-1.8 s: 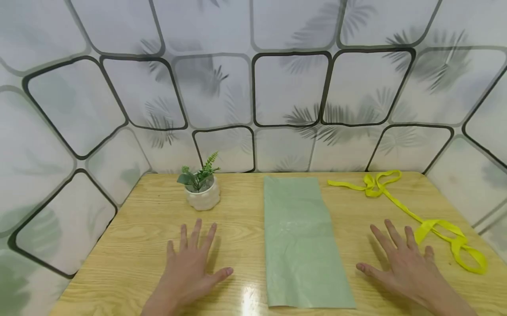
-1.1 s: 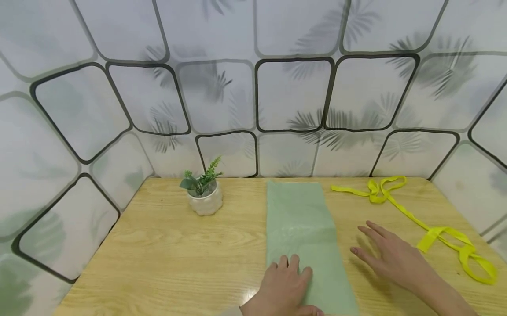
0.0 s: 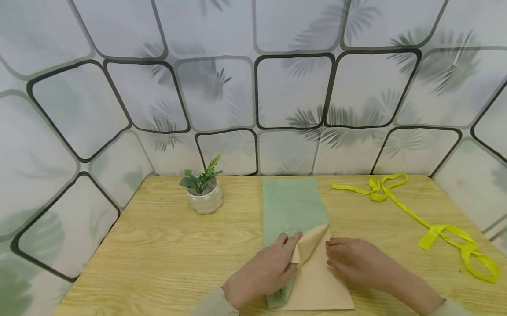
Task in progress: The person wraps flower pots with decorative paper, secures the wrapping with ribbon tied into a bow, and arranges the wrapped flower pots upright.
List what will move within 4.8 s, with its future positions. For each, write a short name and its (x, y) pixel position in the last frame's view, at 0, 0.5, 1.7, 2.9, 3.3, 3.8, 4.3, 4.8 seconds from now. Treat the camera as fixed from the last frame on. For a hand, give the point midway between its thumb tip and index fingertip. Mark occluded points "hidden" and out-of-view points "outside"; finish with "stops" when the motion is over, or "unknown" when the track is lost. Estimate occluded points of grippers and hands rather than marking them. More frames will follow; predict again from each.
yellow ribbon: (417, 219) (417, 219) (417, 219) (417, 219) (417, 219) (417, 219) (386, 185) (408, 181)
left hand: (300, 246) (299, 246) (253, 239) (232, 270) (238, 264) (250, 258) (252, 259) unknown
right hand: (325, 258) (321, 263) (340, 265) (353, 264) (356, 265) (356, 263) (367, 196) (387, 199)

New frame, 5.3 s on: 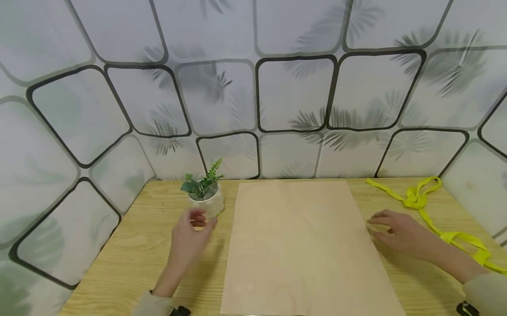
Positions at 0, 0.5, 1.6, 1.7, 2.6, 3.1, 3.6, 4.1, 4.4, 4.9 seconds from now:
small plant in white pot: (205, 196) (205, 196) (205, 195) (206, 195) (214, 194) (235, 198) (259, 206) (279, 211) (290, 211) (302, 209)
left hand: (212, 215) (193, 196) (206, 191) (205, 191) (216, 194) (239, 198) (260, 207) (281, 211) (292, 211) (303, 209)
right hand: (370, 227) (358, 271) (358, 274) stops

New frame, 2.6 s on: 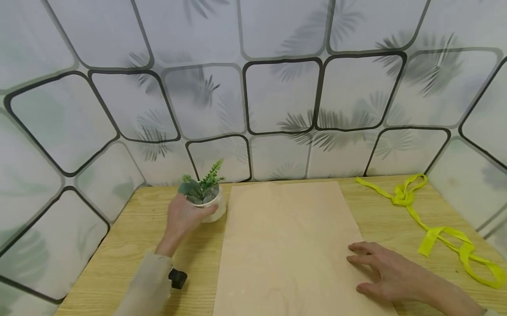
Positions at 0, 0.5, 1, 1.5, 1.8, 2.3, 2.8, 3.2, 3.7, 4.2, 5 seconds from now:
small plant in white pot: (205, 198) (226, 201) (250, 208) (270, 212) (281, 212) (293, 210) (303, 210) (307, 213) stops
left hand: (207, 198) (230, 202) (252, 210) (273, 213) (283, 212) (294, 210) (303, 209) (306, 213) (299, 215) (265, 243) (260, 248)
right hand: (349, 273) (350, 273) (350, 273) (350, 274) (350, 274) (350, 273) (349, 273) (348, 273) (348, 271) (344, 263) (313, 217)

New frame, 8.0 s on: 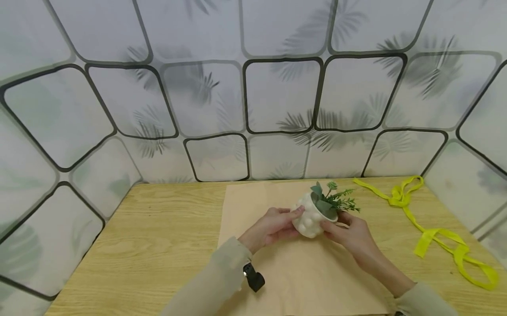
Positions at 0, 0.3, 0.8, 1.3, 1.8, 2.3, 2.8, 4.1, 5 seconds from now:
left hand: (300, 211) (300, 204) (299, 201) (298, 200) (301, 200) (305, 204) (306, 210) (300, 216) (224, 228)
right hand: (323, 214) (325, 211) (320, 211) (319, 210) (321, 211) (325, 215) (324, 222) (351, 204) (311, 212)

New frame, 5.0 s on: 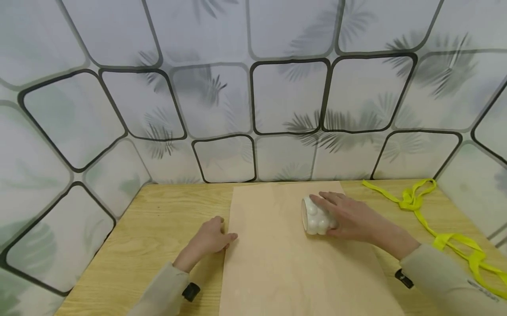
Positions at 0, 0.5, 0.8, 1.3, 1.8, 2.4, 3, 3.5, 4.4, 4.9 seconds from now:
green and beige wrapping paper: (295, 242) (295, 242) (295, 242) (296, 242) (295, 242) (281, 242) (265, 240) (262, 240) (273, 241) (283, 239)
small plant in white pot: (321, 216) (319, 215) (322, 215) (323, 215) (326, 215) (309, 217) (294, 217) (288, 216) (289, 216) (315, 214)
left hand: (231, 229) (231, 236) (231, 235) (233, 223) (234, 218) (217, 212) (209, 195) (227, 180) (274, 175) (290, 177)
right hand: (318, 214) (318, 215) (321, 213) (323, 214) (324, 213) (313, 219) (294, 219) (292, 219) (293, 214) (306, 187)

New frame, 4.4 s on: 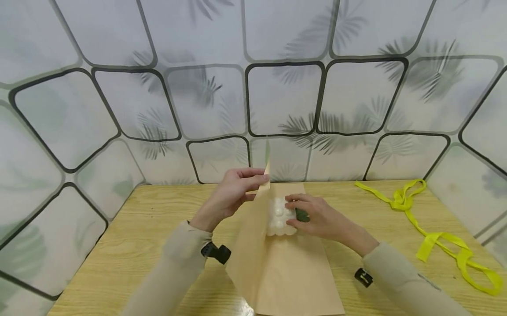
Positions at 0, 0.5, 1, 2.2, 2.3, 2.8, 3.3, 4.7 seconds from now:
green and beige wrapping paper: (267, 242) (277, 240) (291, 240) (294, 235) (294, 235) (294, 242) (297, 241) (285, 222)
small plant in white pot: (283, 216) (308, 213) (308, 213) hidden hidden hidden hidden hidden
left hand: (269, 176) (284, 178) (297, 188) (276, 203) (275, 204) (276, 204) (274, 206) (261, 222)
right hand: (287, 215) (301, 188) (302, 186) (312, 201) (310, 198) (291, 222) (287, 213) (276, 217)

